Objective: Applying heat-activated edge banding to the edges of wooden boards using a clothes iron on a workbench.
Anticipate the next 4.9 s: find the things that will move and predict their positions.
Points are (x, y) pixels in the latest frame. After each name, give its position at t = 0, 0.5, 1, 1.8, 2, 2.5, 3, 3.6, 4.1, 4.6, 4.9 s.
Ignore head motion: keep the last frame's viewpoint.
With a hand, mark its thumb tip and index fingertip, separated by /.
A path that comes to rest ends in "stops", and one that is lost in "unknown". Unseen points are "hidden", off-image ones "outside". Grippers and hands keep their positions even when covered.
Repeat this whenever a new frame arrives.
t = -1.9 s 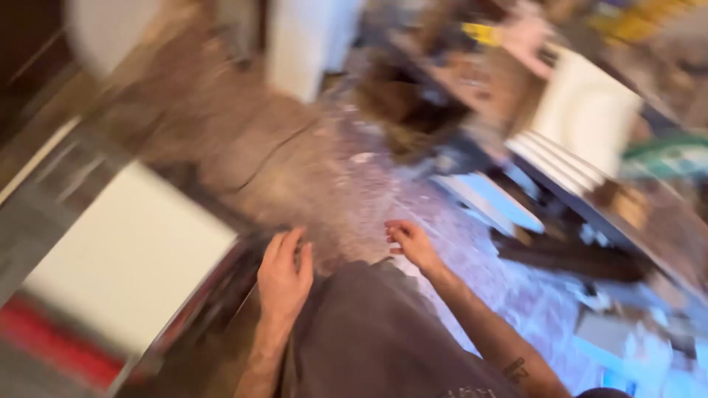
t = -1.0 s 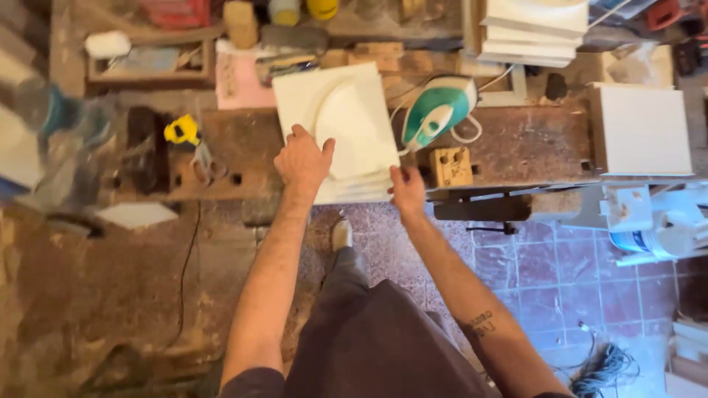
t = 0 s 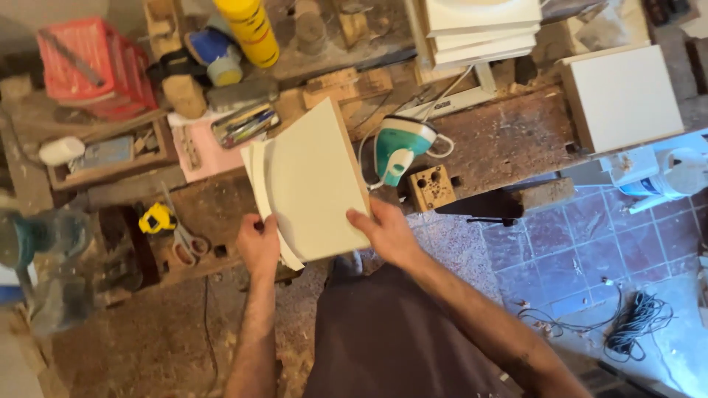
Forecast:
white square board: (314, 182) (581, 190) (659, 152) (548, 146) (544, 145) (548, 138) (550, 138) (548, 137) (571, 142) (589, 132) (595, 128)
white edge banding strip: (263, 205) (302, 176) (292, 193) (292, 186) (290, 189) (293, 187) (297, 184) (310, 185) (571, 123) (579, 128) (585, 127)
left hand: (271, 217)/(263, 222) (307, 193)/(300, 206) (297, 202)/(297, 208) (309, 213)/(298, 213) (313, 217)/(303, 217) (322, 212)/(308, 209) (325, 209)/(314, 203) (326, 199)/(319, 200) (616, 130)/(588, 118) (601, 130)/(612, 107) (610, 128)/(624, 104)
right hand: (346, 213)/(358, 224) (668, 308)/(649, 320) outside (609, 150)/(602, 137) (603, 148)/(603, 130) (610, 143)/(610, 122) (612, 142)/(610, 121) (612, 143)/(609, 120) (631, 135)/(622, 119) (664, 114)/(662, 92) (671, 115)/(672, 96)

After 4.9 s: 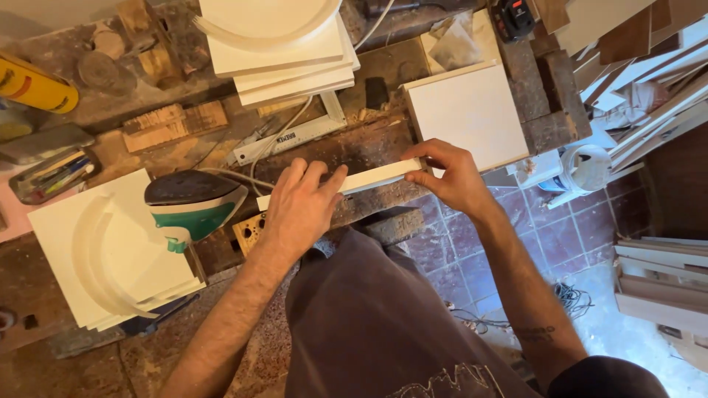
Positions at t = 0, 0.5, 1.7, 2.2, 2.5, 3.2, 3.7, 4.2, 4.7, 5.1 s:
white square board: (352, 185) (350, 187) (318, 198) (311, 203) (312, 203) (331, 200) (333, 203) (348, 197) (372, 185) (377, 181)
white edge banding strip: (352, 180) (355, 182) (321, 190) (312, 195) (313, 196) (337, 192) (337, 195) (353, 193) (378, 181) (405, 173)
green and white clothes iron: (194, 207) (194, 207) (194, 207) (194, 207) (194, 207) (201, 199) (230, 205) (262, 218) (285, 204) (313, 197)
left hand: (339, 195)/(345, 170) (345, 193)/(349, 172) (289, 206)/(281, 188) (279, 210)/(274, 194) (277, 210)/(270, 195) (200, 229)/(165, 218) (232, 230)/(206, 200) (294, 222)/(271, 195) (326, 209)/(301, 185) (361, 205)/(342, 179)
right hand: (402, 177)/(403, 156) (366, 197)/(368, 152) (332, 195)/(328, 191) (326, 196)/(323, 194) (326, 196)/(324, 195) (330, 194)/(328, 195) (339, 197)/(337, 196) (355, 197)/(355, 197) (400, 183)/(400, 183) (425, 176)/(426, 172)

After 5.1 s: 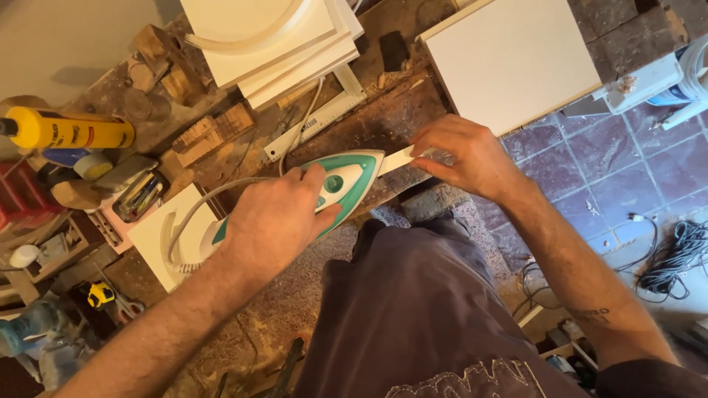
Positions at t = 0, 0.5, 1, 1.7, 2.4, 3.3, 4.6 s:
white edge banding strip: (389, 163) (434, 142) hidden hidden hidden (358, 175) (357, 180)
green and white clothes iron: (310, 197) (349, 176) (386, 161) (387, 161) (379, 166) (252, 220) (373, 152)
left hand: (335, 211)/(312, 188) (382, 191)/(359, 161) (432, 165)/(411, 138) (431, 160)/(412, 145) (421, 171)/(406, 147) (276, 234)/(260, 206) (417, 150)/(411, 143)
right hand: (414, 161)/(414, 157) (427, 156)/(429, 124) (417, 156)/(421, 141) (425, 157)/(423, 137) (417, 159)/(418, 142) (412, 159)/(418, 141) (412, 162)/(414, 138)

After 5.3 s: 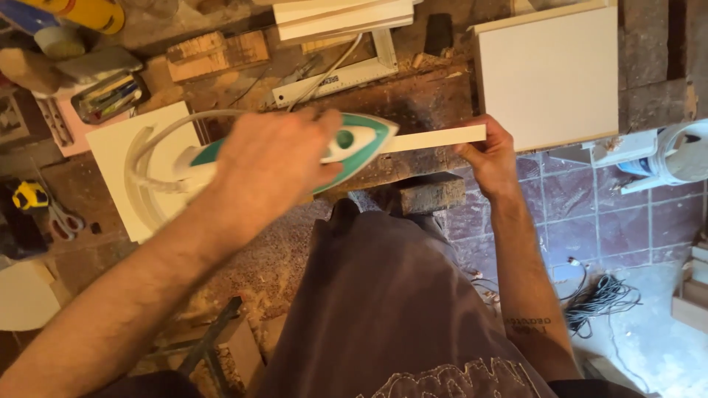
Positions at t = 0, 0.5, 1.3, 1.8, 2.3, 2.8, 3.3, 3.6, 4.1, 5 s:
white square board: (400, 145) (398, 143) (401, 135) (404, 141) (407, 143) (385, 153) (395, 143) (402, 141) (384, 152) (395, 121)
white edge banding strip: (400, 143) (405, 140) (416, 129) (417, 136) (414, 139) (384, 151) (396, 139) (405, 138) (384, 149) (401, 74)
green and white clothes iron: (304, 153) (218, 128) (223, 135) (225, 142) stops
wooden block with drilled holes: hidden (273, 183) (273, 183) (280, 182) (282, 176) (491, 129) (256, 222) (284, 177) (486, 128) (305, 188)
left hand: (340, 169)/(326, 130) (191, 143)/(161, 123) (199, 168)/(169, 151) (296, 203)/(265, 153) (296, 212)/(267, 128) (488, 165)/(515, 90) (257, 249)/(246, 194) (290, 221)/(266, 142) (480, 165)/(505, 85) (314, 210)/(281, 170)
right hand: (451, 144)/(459, 133) (443, 144)/(454, 136) (435, 134)/(446, 126) (434, 129)/(448, 125) (450, 135)/(464, 128) (473, 135)/(488, 111) (457, 136)/(465, 124) (462, 138)/(471, 122) (474, 140)/(483, 130) (448, 120)/(454, 102)

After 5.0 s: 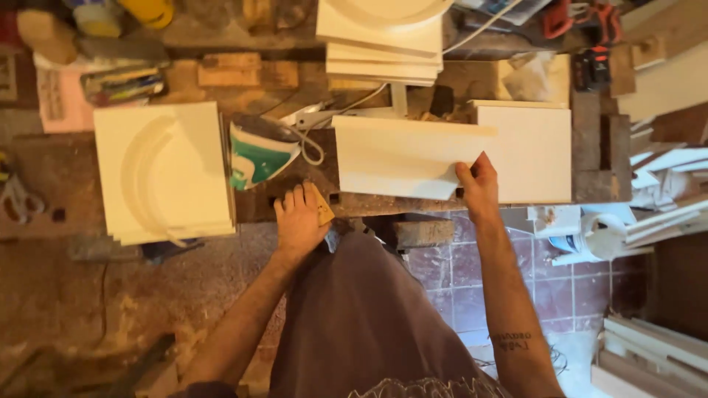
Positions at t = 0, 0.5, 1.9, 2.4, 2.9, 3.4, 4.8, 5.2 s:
white square board: (407, 160) (522, 210) (542, 140) (525, 143) stops
white square board: (163, 168) (163, 168) (163, 168) (163, 168) (163, 168) (163, 168) (265, 179) (419, 157)
white edge banding strip: (414, 125) (548, 158) (527, 98) (523, 98) hidden hidden hidden hidden
white edge banding strip: (144, 186) (144, 186) (144, 186) (144, 186) (144, 186) (141, 168) (128, 157) (67, 191)
left hand: (328, 225)/(307, 181) (426, 225)/(417, 200) (503, 172)/(493, 153) (480, 186)/(471, 162) (145, 246)/(132, 252) (129, 202)/(108, 200) (116, 185)/(112, 186) (59, 192)/(43, 189)
right hand: (458, 164)/(464, 151) (594, 220)/(585, 223) (571, 131)/(576, 133) (565, 137)/(573, 137) (400, 212)/(398, 208) (257, 260)/(253, 258) (332, 262)/(351, 227) (478, 224)/(497, 213)

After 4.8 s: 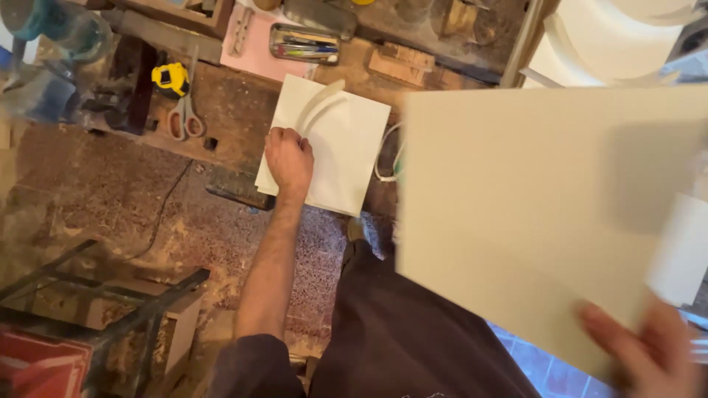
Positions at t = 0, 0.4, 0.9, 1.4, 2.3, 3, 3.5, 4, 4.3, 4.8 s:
white square board: (531, 210) (672, 240) (590, 239) (621, 250) (621, 252) (592, 245) (577, 242) (571, 243) (580, 249) (600, 253)
white edge banding strip: (303, 116) (286, 141) (544, 212) (582, 232) (595, 240) (583, 230) (595, 227) (603, 236) (598, 236) (597, 237)
left hand: (302, 142)/(298, 141) (313, 146)/(311, 142) (607, 247)/(598, 226) (638, 258)/(645, 240) (644, 257)/(657, 239) (561, 240)/(574, 225) (520, 239)/(528, 208) (506, 240)/(515, 213) (533, 248)/(545, 214) (560, 242)/(566, 229)
right hand: (582, 313)/(603, 286) outside (657, 266)/(659, 259) (663, 276)/(678, 236) (674, 268)/(689, 254) (652, 263)/(659, 250) (635, 257)/(645, 248) (634, 261)/(644, 247) (628, 261)/(636, 245) (629, 266)/(642, 243)

